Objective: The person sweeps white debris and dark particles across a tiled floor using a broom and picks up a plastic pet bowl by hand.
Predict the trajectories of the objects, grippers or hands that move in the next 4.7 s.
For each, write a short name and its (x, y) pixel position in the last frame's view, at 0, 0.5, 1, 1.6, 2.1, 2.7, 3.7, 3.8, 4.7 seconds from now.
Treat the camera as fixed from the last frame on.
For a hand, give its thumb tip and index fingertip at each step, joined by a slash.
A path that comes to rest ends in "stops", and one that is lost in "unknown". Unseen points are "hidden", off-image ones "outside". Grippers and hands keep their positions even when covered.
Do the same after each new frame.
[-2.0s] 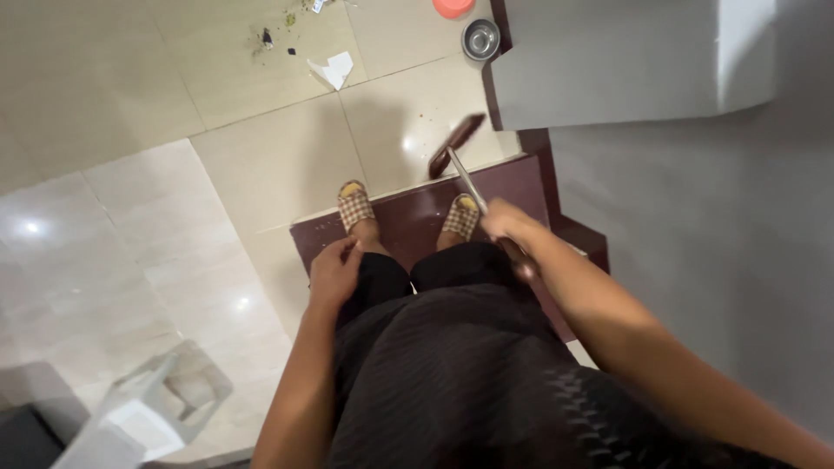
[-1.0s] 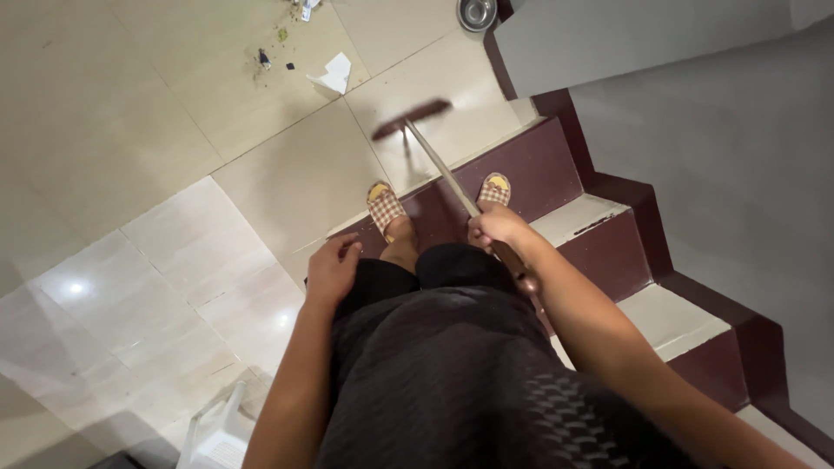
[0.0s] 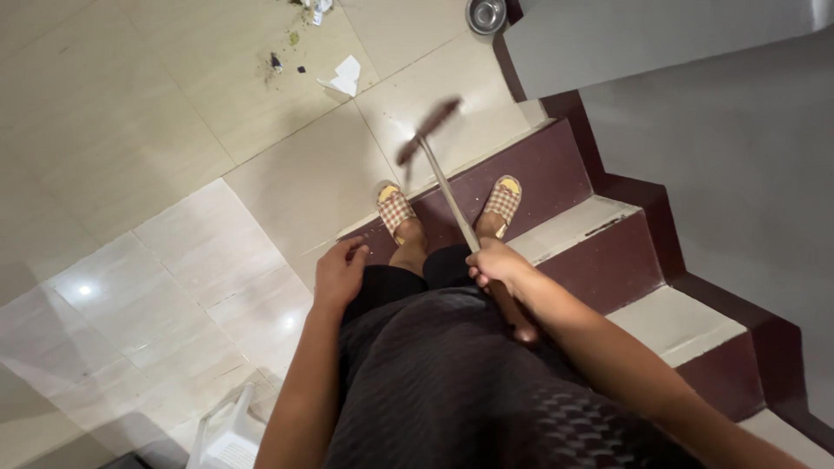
broom with brown head and metal handle: (446, 190) (424, 172) (459, 191) (483, 190) (454, 142) (492, 120) (502, 106) (517, 115) (541, 121)
left hand: (364, 248)/(359, 239) (367, 245)/(361, 236) (367, 242)/(361, 233) (352, 239)/(344, 232) (369, 227)/(362, 219) (366, 238)/(360, 230) (443, 233)/(433, 231) (453, 237)/(442, 231) (464, 225)/(453, 220)
right hand: (472, 259)/(471, 255) (457, 236)/(454, 226) (455, 229)/(460, 242) (505, 241)/(506, 244) (484, 189)/(487, 194) (514, 151)/(515, 154) (548, 134)/(551, 135) (571, 143)/(566, 142) (605, 160)/(601, 163)

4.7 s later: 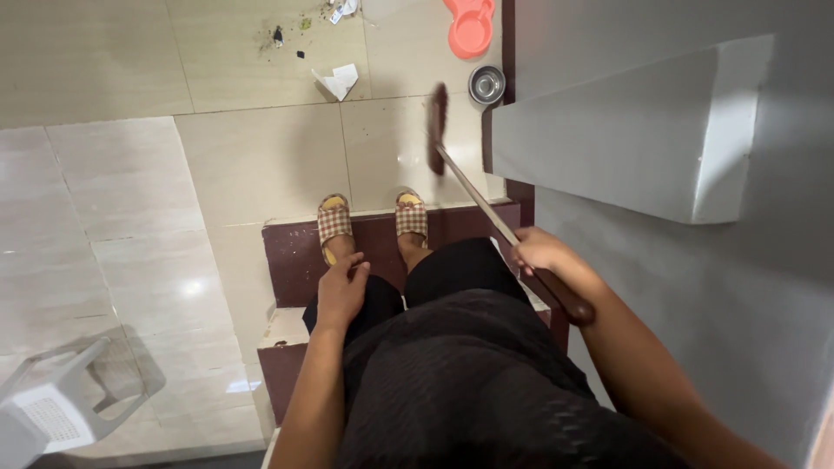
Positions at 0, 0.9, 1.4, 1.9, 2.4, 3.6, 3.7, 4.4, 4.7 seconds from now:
broom with brown head and metal handle: (477, 197) (478, 206) (471, 207) (503, 226) (476, 194) (496, 223) (511, 231) (507, 228) (520, 240)
left hand: (365, 263)/(359, 253) (360, 269)/(353, 259) (372, 267)/(367, 258) (377, 255)/(370, 250) (377, 262)/(370, 253) (379, 253)/(374, 244) (380, 253)/(375, 244) (397, 247)/(392, 236) (381, 246)/(376, 237)
right hand: (516, 254)/(513, 254) (504, 265)/(502, 267) (495, 259)/(494, 262) (522, 290)/(526, 291) (491, 253)/(494, 254) (540, 301)/(532, 280) (549, 296)/(549, 282) (538, 288)/(534, 287) (548, 302)/(549, 300)

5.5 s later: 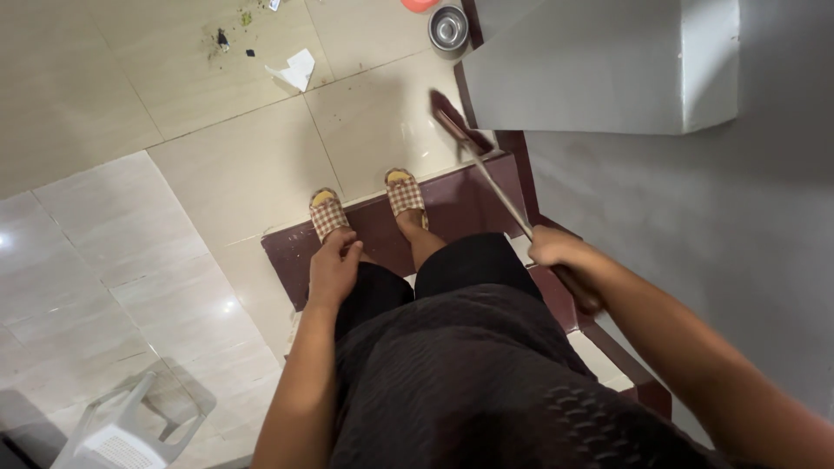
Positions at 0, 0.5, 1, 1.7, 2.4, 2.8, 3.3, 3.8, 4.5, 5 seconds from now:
broom with brown head and metal handle: (499, 193) (444, 194) (514, 192) (513, 190) (458, 181) (469, 186) (420, 154) (414, 164) (415, 175) (381, 151)
left hand: (358, 242)/(353, 233) (373, 242)/(367, 231) (372, 240)/(366, 230) (369, 240)/(363, 230) (372, 248)/(366, 238) (353, 254)/(346, 244) (356, 262)/(350, 253) (361, 254)/(354, 246) (350, 268)/(343, 260) (337, 271)/(331, 263)
right hand: (536, 248)/(533, 248) (485, 248)/(483, 245) (579, 250)/(572, 233) (564, 261)/(560, 257) (481, 224)/(480, 224) (514, 228)/(522, 241) (470, 200)/(466, 200) (444, 201)/(445, 202) (426, 205)/(435, 212) (442, 208)/(434, 208)

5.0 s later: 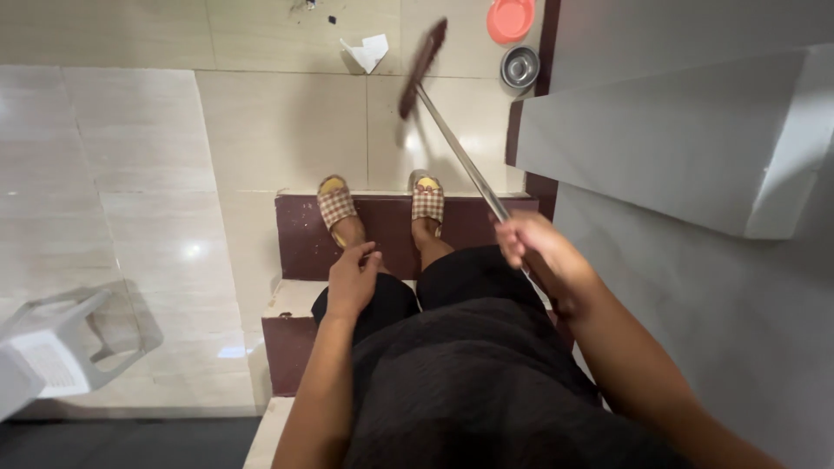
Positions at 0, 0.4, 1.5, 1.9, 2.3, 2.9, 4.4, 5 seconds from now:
broom with brown head and metal handle: (463, 156) (490, 208) (469, 183) (452, 203) (436, 153) (433, 206) (359, 166) (341, 153)
left hand: (377, 252)/(371, 242) (346, 250)/(340, 241) (290, 238)/(289, 227) (275, 228)/(274, 218) (255, 229)/(254, 218) (244, 219)/(245, 208) (241, 214)/(243, 202) (237, 224)/(238, 213)
right hand: (500, 227)/(492, 225) (503, 252)/(507, 260) (479, 237)/(484, 238) (455, 254)/(456, 260) (426, 182)/(427, 190) (428, 241)/(427, 252) (366, 250)/(363, 243) (339, 211)/(336, 203)

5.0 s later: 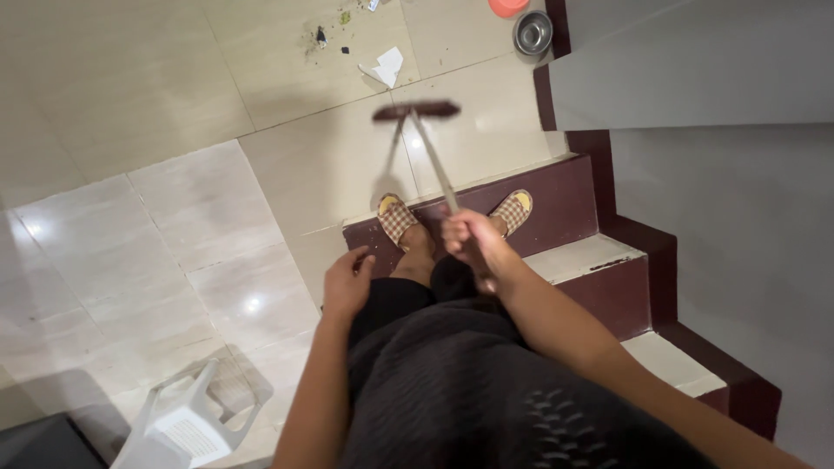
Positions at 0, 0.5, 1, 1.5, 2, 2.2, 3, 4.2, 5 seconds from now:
broom with brown head and metal handle: (437, 165) (444, 211) (439, 173) (483, 187) (507, 190) (524, 192) (576, 158) (566, 101) (577, 117)
left hand: (371, 257)/(364, 247) (360, 260)/(353, 251) (360, 260)/(354, 251) (365, 253)/(358, 244) (388, 251)/(381, 241) (401, 253)/(392, 244) (458, 246)/(445, 238) (476, 236)/(461, 229) (480, 247)/(469, 243)
right hand: (450, 218)/(443, 212) (447, 238)/(459, 247) (472, 243)/(469, 237) (487, 211)/(497, 213) (540, 243)/(557, 250) (538, 212)/(544, 219) (603, 182)/(622, 186) (586, 92)/(592, 98) (633, 159)/(637, 159)

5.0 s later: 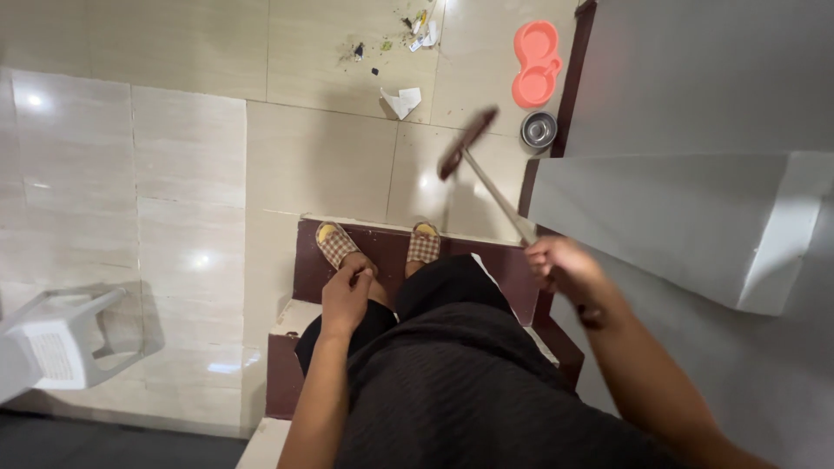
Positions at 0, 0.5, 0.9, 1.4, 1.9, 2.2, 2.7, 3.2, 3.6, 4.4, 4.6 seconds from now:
broom with brown head and metal handle: (498, 198) (449, 193) (416, 206) (302, 217) (271, 207) (245, 238) (267, 199) (220, 188) (198, 219) (166, 176) (107, 188)
left hand: (368, 271)/(365, 266) (357, 287)/(350, 279) (320, 290)/(318, 280) (188, 291)/(192, 281) (149, 287)/(155, 276) (133, 278)/(140, 267) (135, 292)/(143, 281) (124, 279)/(129, 268) (123, 291)/(130, 280) (101, 300)/(109, 290) (100, 300)/(108, 291)
right hand: (531, 254)/(530, 254) (458, 215)/(468, 221) (426, 255)/(423, 253) (313, 240)/(315, 247) (274, 264)/(269, 257) (260, 251)/(264, 259) (275, 192)/(284, 194) (223, 226)/(219, 225) (202, 227)/(201, 230) (171, 208)/(174, 206) (124, 223)/(128, 221)

